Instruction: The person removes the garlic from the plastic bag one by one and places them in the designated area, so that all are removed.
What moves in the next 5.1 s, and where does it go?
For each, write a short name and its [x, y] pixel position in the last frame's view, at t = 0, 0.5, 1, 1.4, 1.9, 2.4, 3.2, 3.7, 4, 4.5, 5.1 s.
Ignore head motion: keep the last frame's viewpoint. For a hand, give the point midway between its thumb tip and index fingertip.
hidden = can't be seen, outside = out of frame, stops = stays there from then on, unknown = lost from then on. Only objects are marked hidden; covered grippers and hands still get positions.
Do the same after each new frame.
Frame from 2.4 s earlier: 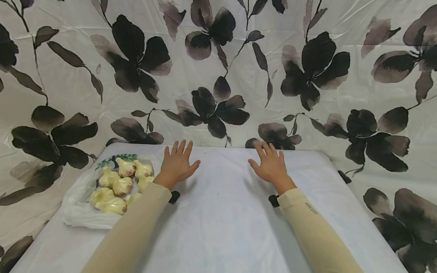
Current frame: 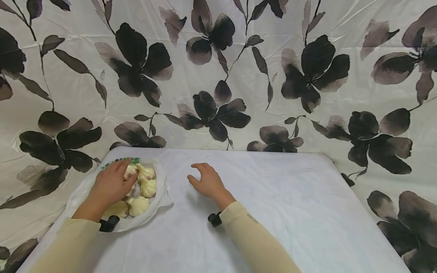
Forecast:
white plastic bag of garlic: [122, 196] [122, 196] [122, 196] [124, 196] [126, 196] [127, 195] [146, 191] [166, 188] [176, 187] [196, 187] [212, 186]
garlic bulb: [139, 206] [139, 206] [139, 206] [139, 206] [140, 206] [141, 205] [160, 202] [179, 199] [189, 199] [209, 198] [226, 198]
garlic bulb: [148, 188] [148, 188] [148, 188] [148, 188] [149, 188] [151, 188] [168, 185] [186, 183] [196, 182] [215, 182] [231, 182]
garlic bulb: [118, 209] [118, 209] [118, 209] [118, 209] [118, 209] [118, 208] [138, 205] [159, 202] [170, 201] [190, 200] [208, 199]
left hand: [128, 166] [115, 170] [97, 173] [88, 178] [80, 183] [80, 183] [102, 179] [124, 175] [135, 174] [157, 172] [174, 172]
right hand: [185, 170] [171, 174] [162, 177] [158, 179] [154, 184] [159, 184] [177, 181] [194, 179] [204, 178] [223, 178] [240, 178]

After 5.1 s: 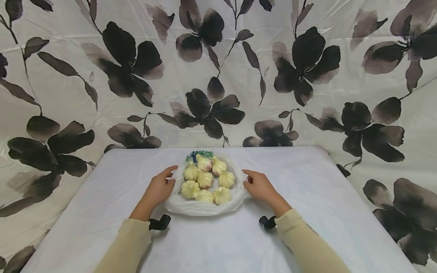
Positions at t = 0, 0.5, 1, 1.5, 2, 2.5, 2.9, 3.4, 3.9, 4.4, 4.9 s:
white plastic bag of garlic: [207, 184] [216, 184] [223, 184] [223, 185] [219, 185] stops
garlic bulb: [222, 196] [231, 196] [239, 196] [239, 197] [235, 198] [235, 198] [235, 198] [234, 199] [235, 198] [240, 192] [252, 184]
garlic bulb: [227, 179] [235, 180] [243, 181] stops
garlic bulb: [204, 197] [214, 197] [221, 197] [222, 198] [218, 199] stops
left hand: [170, 171] [179, 171] [185, 173] [183, 172] [177, 171] [181, 172] [181, 175] stops
right hand: [236, 175] [246, 176] [255, 177] [251, 176] [247, 177] [234, 181] [225, 188] [225, 191] [228, 190] [233, 183] [244, 174]

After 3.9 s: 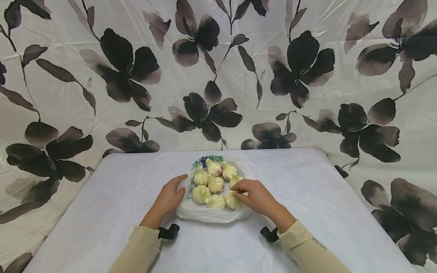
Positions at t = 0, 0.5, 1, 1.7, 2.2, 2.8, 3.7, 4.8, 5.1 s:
garlic bulb: [233, 201] [238, 195] [249, 187] [272, 175] [286, 170] [299, 167] [320, 172] [324, 177] [324, 176]
right hand: [225, 192] [231, 186] [242, 177] [267, 165] [281, 160] [294, 157] [316, 161] [319, 167] [318, 166]

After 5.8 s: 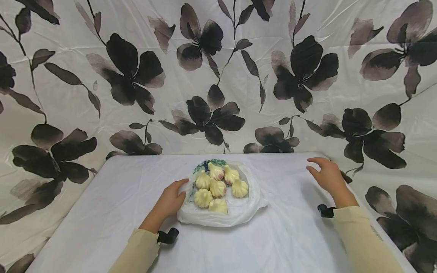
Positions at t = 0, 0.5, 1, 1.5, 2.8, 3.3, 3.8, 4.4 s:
garlic bulb: [240, 189] [240, 189] [240, 189] [240, 189] [240, 189] [238, 191] [237, 189] [237, 180]
right hand: [301, 163] [281, 164] [262, 166] [246, 172] [226, 182] [226, 184] [226, 181] [231, 172]

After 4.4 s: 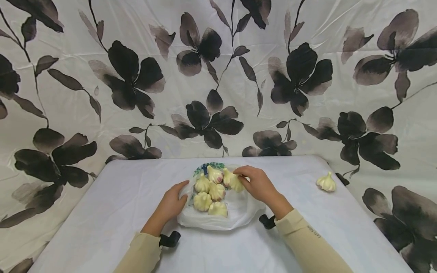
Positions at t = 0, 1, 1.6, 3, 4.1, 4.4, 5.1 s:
garlic bulb: [236, 183] [255, 173] [272, 174] [301, 177] [310, 183] [309, 183] [306, 180]
right hand: [230, 175] [254, 164] [270, 164] [297, 167] [306, 174] [304, 174] [302, 172]

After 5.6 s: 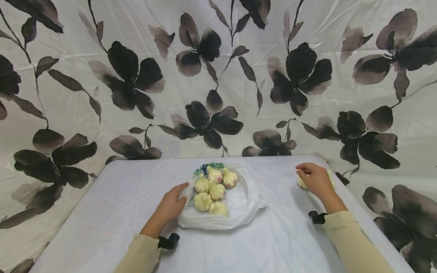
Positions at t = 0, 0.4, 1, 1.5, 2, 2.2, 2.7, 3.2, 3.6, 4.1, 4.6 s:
garlic bulb: [218, 209] [218, 209] [218, 209] [218, 209] [218, 209] [218, 209] [218, 209] [217, 208] [217, 208] [220, 207] [228, 200]
right hand: [290, 169] [276, 169] [256, 174] [240, 182] [225, 192] [218, 197] [209, 203] [206, 207] [207, 208] [209, 201] [219, 193]

